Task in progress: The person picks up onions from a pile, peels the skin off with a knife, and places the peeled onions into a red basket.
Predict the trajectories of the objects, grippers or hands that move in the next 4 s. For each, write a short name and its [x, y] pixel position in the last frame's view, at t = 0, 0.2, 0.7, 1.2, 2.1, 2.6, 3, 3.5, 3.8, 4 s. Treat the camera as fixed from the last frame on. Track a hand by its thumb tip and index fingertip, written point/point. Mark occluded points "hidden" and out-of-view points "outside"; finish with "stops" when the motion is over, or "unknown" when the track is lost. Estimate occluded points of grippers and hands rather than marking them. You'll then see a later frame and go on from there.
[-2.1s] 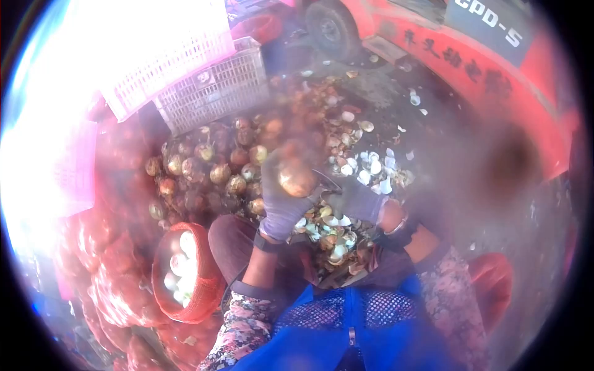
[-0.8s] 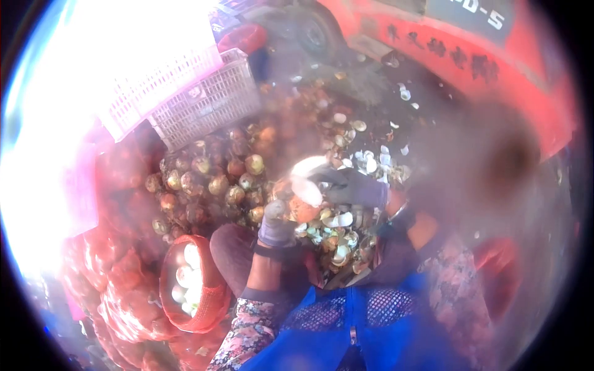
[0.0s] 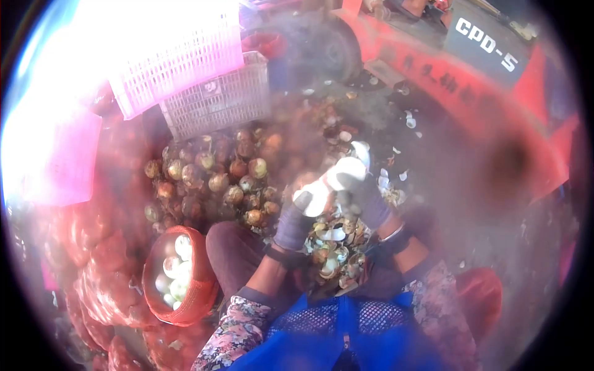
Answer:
large brown onion: [311, 196] [295, 190] [307, 186] [305, 191] [319, 207] [323, 207] [322, 199] [311, 200] [323, 205] [320, 201]
curved peeling knife: [362, 156] [396, 150] [337, 179] [331, 199] [340, 190] [346, 185] [345, 185] [345, 185] [344, 186] [351, 177]
left hand: [307, 192]/[317, 183] [273, 189]/[301, 177] [321, 197]/[302, 165] [324, 200]/[293, 175] [318, 214]/[317, 186] [316, 213]/[323, 184] [328, 207]/[322, 184] [327, 208]/[310, 189] [323, 215]/[317, 189] [329, 211]/[319, 188]
right hand: [339, 176]/[339, 175] [372, 153]/[368, 154] [330, 190]/[324, 175] [325, 206]/[323, 187] [334, 210]/[324, 202] [335, 197]/[334, 178] [367, 169]/[363, 159] [333, 208]/[327, 191] [340, 198]/[339, 189] [349, 197]/[344, 201]

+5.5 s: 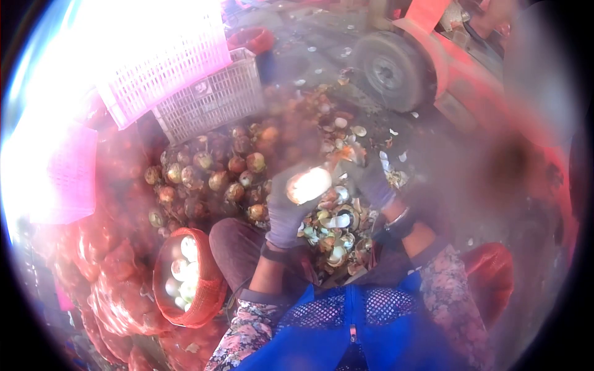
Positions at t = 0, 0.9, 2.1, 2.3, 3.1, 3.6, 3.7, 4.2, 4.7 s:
large brown onion: [308, 185] [316, 188] [301, 185] [295, 183] [281, 175] [300, 181] [301, 183] [287, 179] [292, 179]
curved peeling knife: hidden [337, 159] [361, 142] [370, 138] [351, 148] [339, 154] [342, 152] [358, 142] hidden
left hand: [319, 197]/[300, 170] [327, 201]/[308, 174] [320, 197]/[301, 176] [310, 194]/[298, 169] [288, 183]/[280, 166] [319, 188]/[293, 174] [312, 186]/[292, 172] [287, 184]/[286, 168] [298, 192]/[292, 177]
right hand: [342, 164]/[348, 161] [343, 187]/[327, 163] [340, 158]/[333, 155] [347, 149]/[347, 143] [355, 154]/[354, 143] [322, 182]/[319, 165] [321, 187]/[319, 165] [330, 173]/[332, 151] [312, 190]/[306, 161]

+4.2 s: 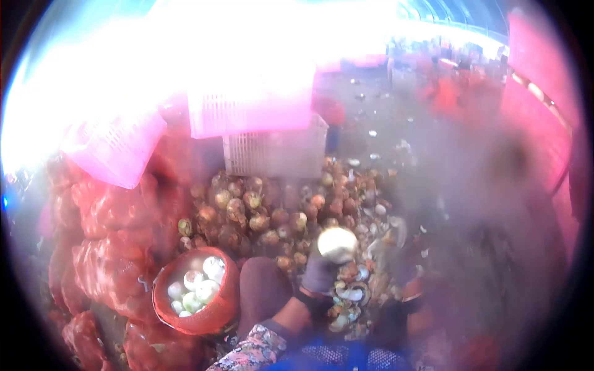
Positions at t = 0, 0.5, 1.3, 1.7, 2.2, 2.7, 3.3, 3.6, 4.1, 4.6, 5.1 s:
large brown onion: [337, 244] [338, 246] [353, 253] [352, 254] [362, 269] [460, 279] hidden hidden hidden hidden hidden
curved peeling knife: [400, 231] hidden hidden [401, 232] [401, 230] [391, 243] [379, 258] [376, 256] [380, 238] [385, 241] [372, 248]
small oval brown onion: hidden hidden hidden hidden hidden hidden hidden hidden [326, 232] [369, 223] [360, 231]
left hand: [337, 248]/[338, 235] [340, 257]/[337, 244] [355, 263]/[352, 243] [355, 261]/[352, 241] [363, 275]/[370, 254] [450, 288]/[449, 242] [295, 211]/[296, 214] [286, 254]/[275, 262] [332, 237]/[328, 229] [374, 228]/[369, 211] [366, 237]/[361, 222]
right hand: [373, 249]/[379, 233] [355, 258]/[358, 235] [363, 258]/[370, 238] [393, 244]/[395, 220] [395, 241]/[394, 230] [386, 258]/[383, 242] [384, 259]/[372, 243] [381, 263]/[376, 251] [383, 244]/[380, 229] [385, 248]/[385, 225] [369, 253]/[372, 227]

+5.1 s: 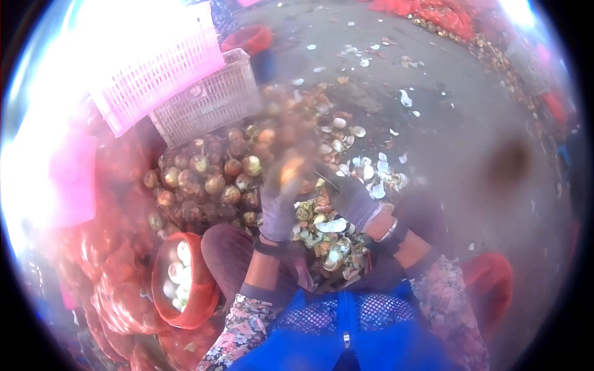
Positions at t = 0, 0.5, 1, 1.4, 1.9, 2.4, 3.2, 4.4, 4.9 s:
curved peeling knife: [326, 181] [319, 191] [326, 186] [332, 181] [340, 175] [359, 151] [337, 166] [332, 178] [351, 166]
small oval brown onion: [292, 173] [291, 189] [306, 196] [307, 196] [311, 194] [310, 190] [310, 176] [305, 200] [320, 190]
left hand: [298, 180]/[294, 158] [313, 193]/[295, 173] [299, 186]/[311, 182] [303, 190]/[317, 183] [298, 191]/[316, 170] [309, 189]/[323, 177] [313, 191]/[303, 165] [298, 204]/[324, 182] [326, 204]/[322, 186]
right hand: [325, 187]/[315, 157] [329, 198]/[306, 166] [333, 191]/[308, 167] [320, 203]/[313, 196] [322, 185]/[320, 160] [336, 168]/[333, 161] [328, 180]/[320, 179] [319, 190]/[312, 164] [330, 179]/[328, 160]

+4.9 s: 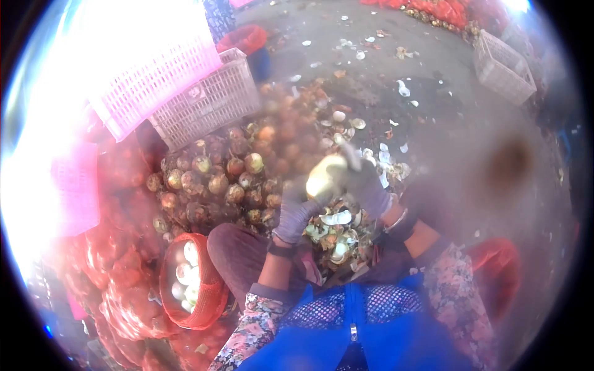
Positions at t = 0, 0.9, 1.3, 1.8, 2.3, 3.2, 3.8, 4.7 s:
curved peeling knife: [352, 156] [341, 170] [336, 176] [364, 141] [372, 135] [367, 148] [363, 158] hidden
small oval brown onion: [322, 181] [325, 184] [312, 181] [304, 176] [312, 178] [314, 183] [323, 176] hidden
left hand: [329, 195]/[324, 178] [334, 193]/[320, 170] [321, 188]/[307, 166] [324, 186]/[301, 165] [323, 190]/[307, 170] [324, 199]/[306, 170] [331, 189]/[316, 162] [351, 140]/[327, 115]
right hand: [332, 169]/[328, 151] [332, 169]/[324, 148] [327, 181]/[320, 162] [343, 157]/[334, 161] [353, 147]/[346, 151] [340, 181]/[321, 163] [350, 160]/[345, 148] [359, 178]/[348, 158]

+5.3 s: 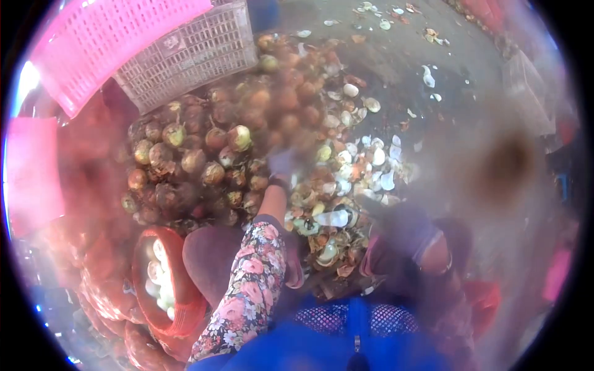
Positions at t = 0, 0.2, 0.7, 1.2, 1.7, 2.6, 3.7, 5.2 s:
curved peeling knife: hidden [360, 215] [371, 202] [396, 177] [382, 207] [367, 222] hidden [447, 197]
round reddish-brown onion: hidden hidden hidden [343, 162] [351, 226] [330, 236] [354, 256] [342, 231]
left hand: [302, 151]/[289, 135] [321, 149]/[320, 125] [308, 160]/[305, 137] [344, 161]/[349, 135] [363, 254]/[344, 179] [339, 264]/[317, 190] [327, 257]/[359, 221] [359, 240]/[357, 205]
right hand: [381, 228]/[364, 203] [377, 230]/[367, 202] [388, 221]/[378, 189] [394, 196]/[388, 161] [380, 230]/[375, 190] [368, 239]/[358, 204] [363, 234]/[362, 193] [407, 240]/[398, 245]

